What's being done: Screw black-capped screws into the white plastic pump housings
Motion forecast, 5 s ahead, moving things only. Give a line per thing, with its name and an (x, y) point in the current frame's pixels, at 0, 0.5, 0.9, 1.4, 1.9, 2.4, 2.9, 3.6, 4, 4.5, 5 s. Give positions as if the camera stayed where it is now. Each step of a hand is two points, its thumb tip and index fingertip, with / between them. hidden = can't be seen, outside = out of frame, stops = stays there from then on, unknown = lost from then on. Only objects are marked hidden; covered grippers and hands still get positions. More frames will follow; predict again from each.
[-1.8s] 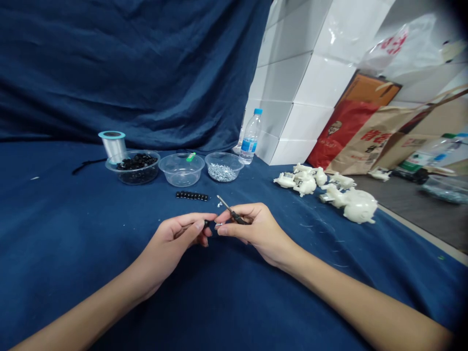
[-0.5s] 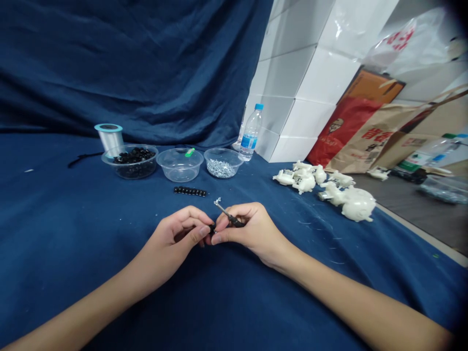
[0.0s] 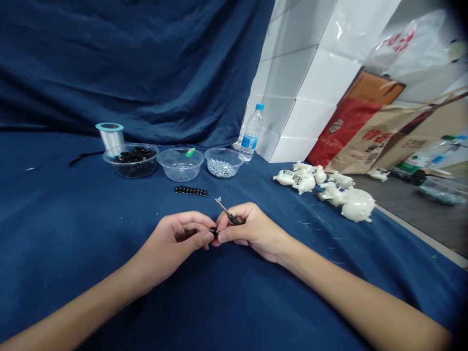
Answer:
black-handled screwdriver: (232, 217) (230, 219) (231, 218) (230, 220) (228, 217) (231, 195) (226, 204) (224, 206) (225, 213) (224, 218) (226, 205)
small black plastic cap: (214, 232) (215, 235) (216, 235) (220, 236) (218, 232) (200, 210) (191, 202) (190, 205) (190, 208) (188, 212) (190, 206)
small silver screw: hidden (218, 234) (220, 233) (215, 225) (210, 217) (205, 211) (195, 202) (195, 206) (195, 209) (195, 213) (195, 206)
left hand: (218, 230)/(218, 228) (220, 234)/(220, 231) (223, 237)/(217, 237) (215, 233)/(218, 241) (215, 231)/(215, 236) (205, 210)/(206, 209) (195, 201)/(198, 202) (194, 206)/(194, 202) (193, 209)/(195, 204) (193, 213)/(198, 210) (194, 207)/(196, 202)
right hand: (215, 237)/(216, 233) (216, 239)/(221, 234) (219, 238)/(225, 234) (220, 238)/(227, 233) (219, 234)/(227, 231) (225, 202)/(216, 186) (229, 208)/(225, 203) (231, 210)/(222, 203) (222, 217)/(221, 216) (221, 219)/(218, 231) (230, 207)/(221, 200)

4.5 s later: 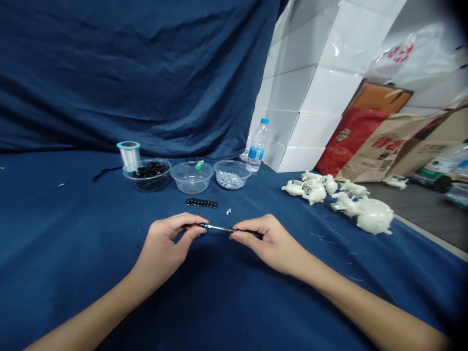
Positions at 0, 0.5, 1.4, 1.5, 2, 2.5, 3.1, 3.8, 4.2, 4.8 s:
black-handled screwdriver: (235, 231) (236, 219) (239, 222) (240, 223) (239, 233) (238, 225) (235, 231) (238, 232) (231, 237) (237, 230)
right hand: (232, 233)/(230, 245) (240, 220)/(232, 214) (244, 222)/(236, 224) (246, 223)/(235, 222) (234, 239)/(231, 249) (240, 229)/(236, 228) (233, 237)/(232, 239) (239, 233)/(235, 242) (232, 240)/(230, 244) (237, 230)/(230, 234)

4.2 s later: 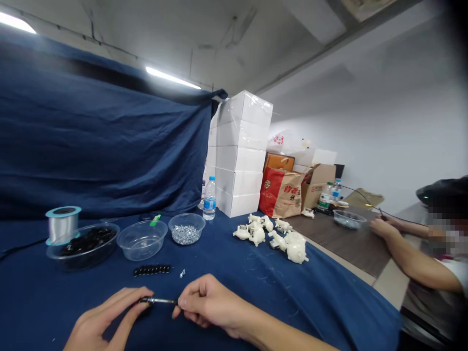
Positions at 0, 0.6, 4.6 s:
black-handled screwdriver: (177, 302) (182, 292) (181, 298)
right hand: (177, 307)/(175, 312) (182, 292)/(175, 299) (174, 313)/(171, 296)

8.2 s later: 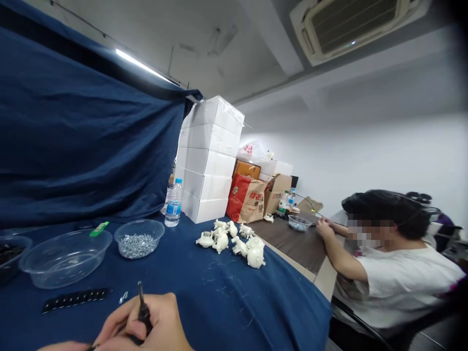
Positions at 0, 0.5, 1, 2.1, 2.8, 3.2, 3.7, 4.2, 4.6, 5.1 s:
black-handled screwdriver: (144, 313) (140, 318) (134, 324) outside (136, 310) (139, 306) (134, 303) (195, 230) (184, 240) (161, 260)
small silver screw: hidden hidden hidden hidden outside (87, 350) outside hidden hidden hidden
white plastic pump housing: (205, 240) (205, 240) (205, 240) (205, 240) (205, 240) (205, 240) (205, 240) (201, 239) (185, 253) (153, 280)

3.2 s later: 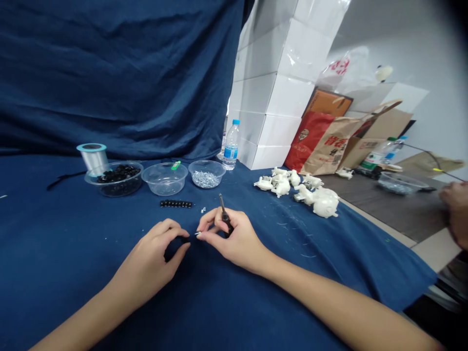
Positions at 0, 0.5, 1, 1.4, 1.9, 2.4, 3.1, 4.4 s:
black-handled screwdriver: (226, 217) (222, 215) (263, 173) (254, 179) (238, 189) (218, 205) (237, 224) (223, 267)
small silver screw: (198, 233) (196, 243) hidden hidden hidden (172, 232) hidden hidden
white plastic pump housing: (264, 183) (264, 183) (263, 185) (249, 194) (226, 208) (218, 243) (212, 223) (206, 231)
left hand: (188, 242)/(190, 240) (193, 244)/(201, 242) (189, 238)/(183, 235) (147, 208)/(142, 211) (165, 221)/(160, 222) (180, 233)/(184, 225) (178, 225)/(180, 223) (189, 233)/(186, 239)
right hand: (199, 234)/(227, 231) (197, 246)/(222, 229) (244, 185)/(250, 177) unknown

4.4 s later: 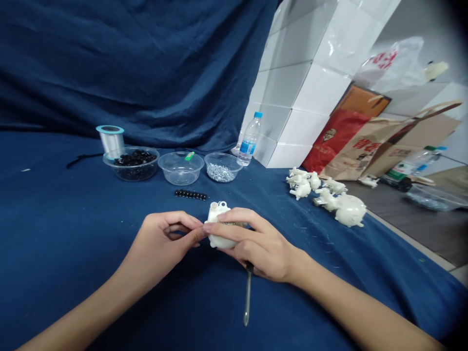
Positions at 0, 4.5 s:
black-handled screwdriver: (249, 270) (266, 212)
white plastic pump housing: (222, 227) (278, 221)
left hand: (211, 228)/(206, 234) (194, 214)/(192, 215)
right hand: (229, 249)/(235, 264) (226, 252)/(249, 225)

